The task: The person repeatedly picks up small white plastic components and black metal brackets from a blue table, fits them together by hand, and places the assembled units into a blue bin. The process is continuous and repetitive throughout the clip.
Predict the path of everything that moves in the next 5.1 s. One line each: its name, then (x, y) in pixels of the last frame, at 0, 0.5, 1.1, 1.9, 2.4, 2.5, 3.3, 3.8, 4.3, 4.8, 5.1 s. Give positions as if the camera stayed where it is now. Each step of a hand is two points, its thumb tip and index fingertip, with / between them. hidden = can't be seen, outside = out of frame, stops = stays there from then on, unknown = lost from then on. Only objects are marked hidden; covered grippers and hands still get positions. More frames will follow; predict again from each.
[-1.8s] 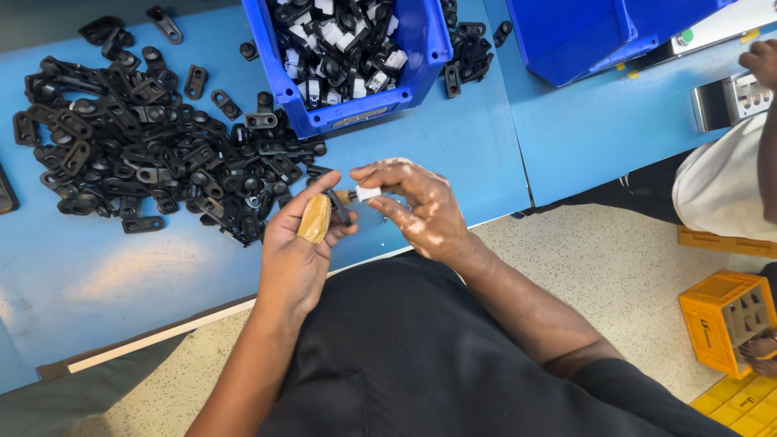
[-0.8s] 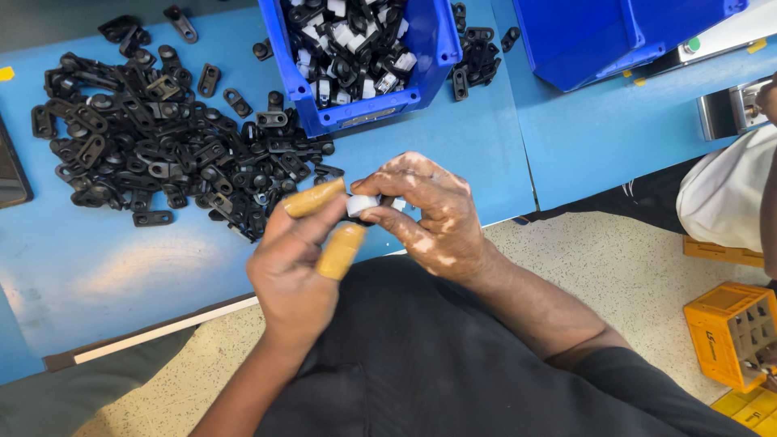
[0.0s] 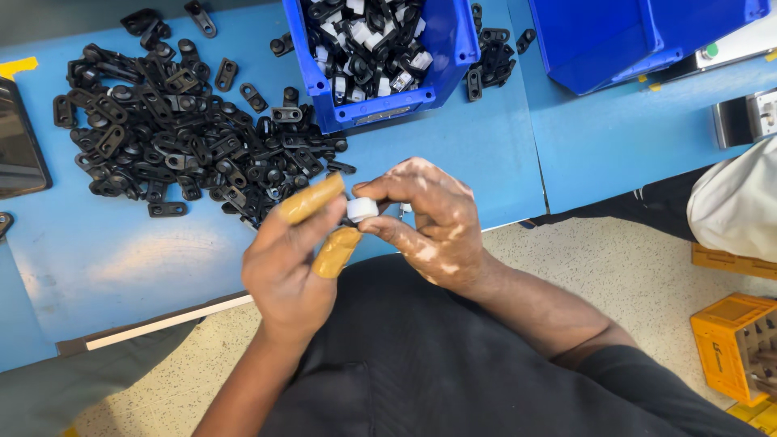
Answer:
white plastic component: (362, 209) (373, 207) (411, 211) (379, 243) (393, 256) (404, 241) hidden hidden hidden hidden hidden
black metal bracket: (350, 218) (359, 217) (375, 214) (385, 214) (393, 222) (394, 224) hidden hidden hidden hidden hidden
white plastic component: hidden hidden hidden hidden (413, 180) (413, 180) (378, 174) (373, 203) (370, 211) (376, 214) (385, 205)
black metal bracket: hidden hidden hidden hidden hidden hidden (346, 209) (360, 219) (360, 221) (363, 207) (370, 211)
left hand: (357, 234)/(344, 202) (334, 233)/(333, 196) (351, 229)/(333, 204) (366, 224)/(362, 198) (362, 241)/(356, 205) (344, 228)/(336, 206) (327, 238)/(346, 191) (347, 218)/(353, 194) (347, 215)/(352, 195) (349, 225)/(344, 188) (344, 222)/(342, 195)
right hand: (362, 232)/(365, 196) (368, 230)/(383, 191) (378, 230)/(387, 203) (357, 269)/(393, 230) (392, 279)/(390, 237) (397, 249)/(396, 212) (395, 175)/(389, 176) (375, 214)/(376, 190) (378, 213)/(373, 200) (370, 233)/(383, 195) (379, 224)/(399, 185)

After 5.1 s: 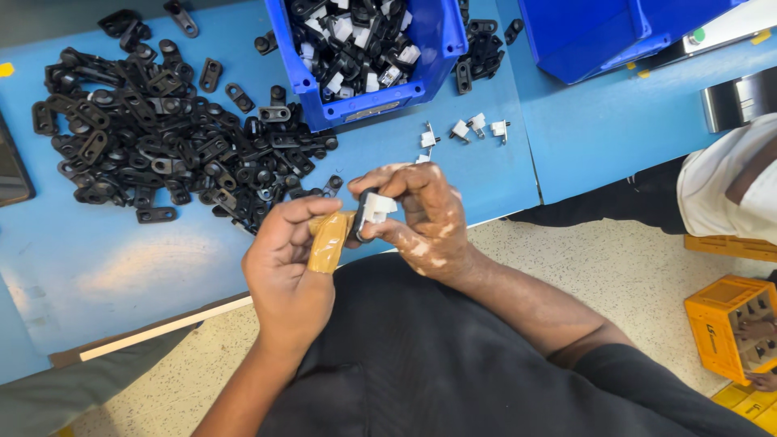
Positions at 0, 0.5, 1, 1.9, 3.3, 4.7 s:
white plastic component: (379, 208) (399, 203) (402, 197) (404, 228) hidden hidden
black metal bracket: (363, 215) (372, 212) (376, 192) (401, 209) hidden hidden
white plastic component: hidden hidden hidden hidden (394, 270) (362, 201)
left hand: (338, 227)/(334, 200) (353, 219)/(335, 204) (347, 217)/(337, 195) (378, 181)/(371, 164) (330, 193)/(338, 167) (340, 219)/(324, 179)
right hand: (373, 227)/(391, 187) (375, 230)/(385, 198) (382, 212)/(393, 185) (393, 257)/(439, 178) (425, 298)/(378, 290) (365, 223)/(368, 185)

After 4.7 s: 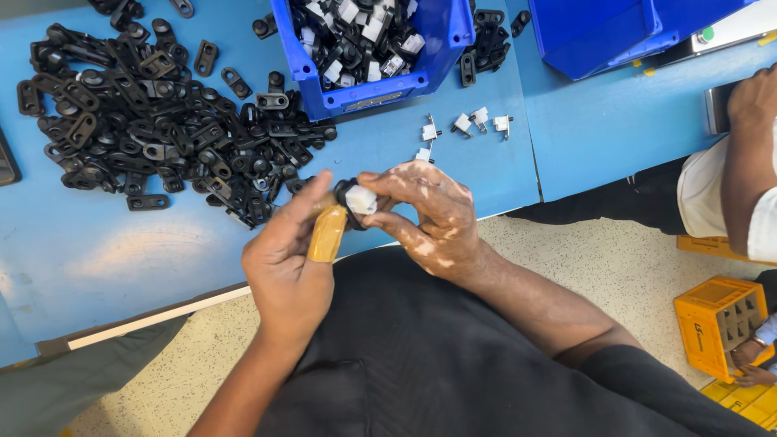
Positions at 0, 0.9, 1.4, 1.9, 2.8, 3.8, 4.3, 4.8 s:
white plastic component: (361, 199) (392, 213) (385, 218) (378, 230) (387, 213) hidden hidden hidden
black metal bracket: (347, 204) (362, 218) (357, 209) (360, 220) (365, 200) hidden hidden hidden
white plastic component: (422, 188) (422, 188) (422, 188) (422, 188) (422, 188) (379, 183) (380, 200) (373, 196)
black metal bracket: hidden hidden hidden hidden hidden (362, 200) (351, 209) (377, 217)
left hand: (338, 217)/(322, 175) (334, 219)/(323, 207) (349, 221)/(317, 205) (333, 216)/(330, 180) (291, 185)/(291, 171) (351, 207)/(364, 182) (339, 200)/(364, 194) (358, 221)/(352, 193)
right hand: (364, 222)/(368, 183) (372, 223)/(380, 191) (361, 230)/(366, 205) (363, 260)/(375, 215) (374, 231)/(384, 171) (382, 196)/(379, 166) (386, 206)/(383, 197) (381, 206)/(376, 176)

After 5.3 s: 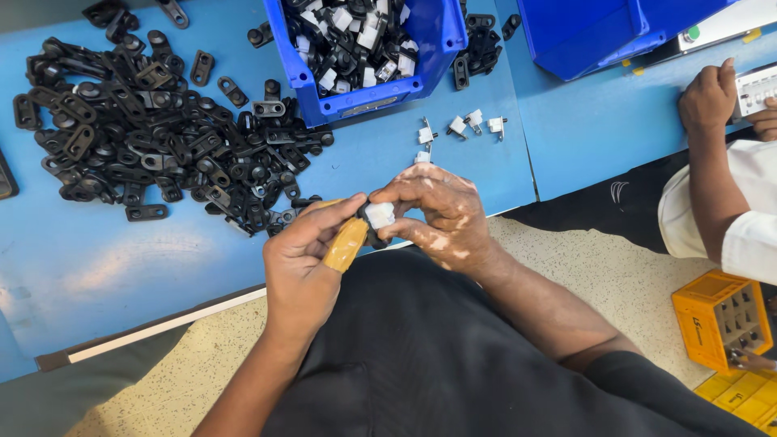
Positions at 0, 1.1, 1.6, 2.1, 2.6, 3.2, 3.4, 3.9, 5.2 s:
white plastic component: (380, 215) (386, 211) (344, 213) (326, 242) (331, 245) (351, 234) (362, 244) hidden hidden
black metal bracket: (370, 227) (358, 223) (310, 213) (309, 220) (329, 219) (344, 219) (349, 234) hidden hidden
white plastic component: (422, 158) (422, 158) (422, 158) (422, 158) (422, 158) (422, 158) (422, 158) hidden (362, 188)
left hand: (358, 238)/(359, 204) (335, 234)/(316, 217) (319, 221)/(293, 209) (296, 234)/(273, 208) (300, 228)/(294, 202) (313, 223)/(311, 197) (279, 215)/(276, 192) (287, 213)/(289, 199) (353, 215)/(339, 184)
right hand: (380, 231)/(377, 194) (368, 242)/(376, 202) (335, 229)/(333, 205) (321, 264)/(327, 227) (319, 274)/(340, 227) (345, 260)/(358, 219) (363, 266)/(352, 218) (417, 177)/(386, 164) (364, 203)/(365, 174)

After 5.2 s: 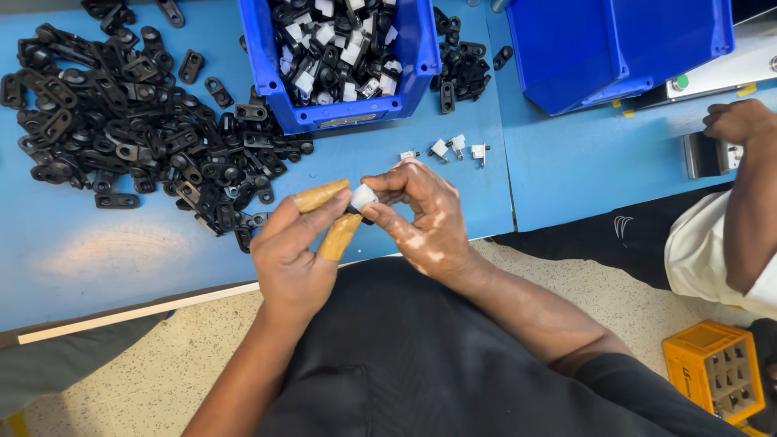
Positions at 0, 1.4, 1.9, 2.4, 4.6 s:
white plastic component: (363, 197) (407, 213) (381, 234) (367, 240) (416, 144)
black metal bracket: (358, 212) (373, 220) (374, 209) (362, 216) (407, 145)
white plastic component: (408, 157) (408, 157) (408, 157) (408, 157) (392, 163)
left hand: (350, 223)/(341, 190) (347, 226)/(342, 202) (361, 200)/(348, 176) (344, 213)/(335, 187) (396, 166)/(413, 140)
right hand: (363, 212)/(367, 183) (374, 235)/(385, 209) (368, 257)/(384, 213) (355, 264)/(379, 222) (436, 188)/(431, 157)

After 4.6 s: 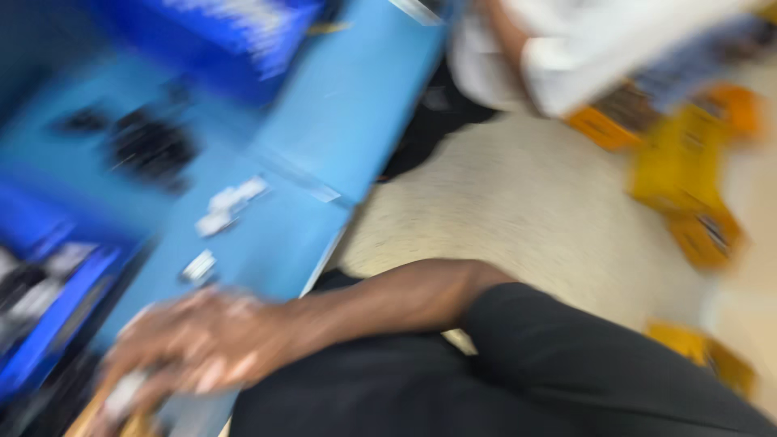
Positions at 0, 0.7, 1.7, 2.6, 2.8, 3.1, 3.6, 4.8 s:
black metal bracket: (194, 278) (194, 278) (194, 278) (194, 278) (194, 278) (197, 285) (203, 297) hidden
white plastic component: (124, 395) outside outside outside outside outside hidden hidden
black metal bracket: hidden hidden hidden hidden hidden hidden (144, 405) (175, 376)
white plastic component: (214, 223) (214, 223) (214, 223) (214, 223) (214, 223) (214, 223) (214, 223) (203, 308)
white plastic component: (226, 202) (226, 202) (226, 202) (226, 202) (226, 202) (226, 202) (226, 202) (191, 289)
left hand: (132, 389)/(107, 368) outside outside outside outside outside (120, 418)/(119, 401) (171, 394)/(149, 368)
right hand: (172, 375)/(145, 351) outside/(112, 428) outside outside outside (82, 383)/(6, 351) (206, 303)/(187, 296) (201, 322)/(162, 304)

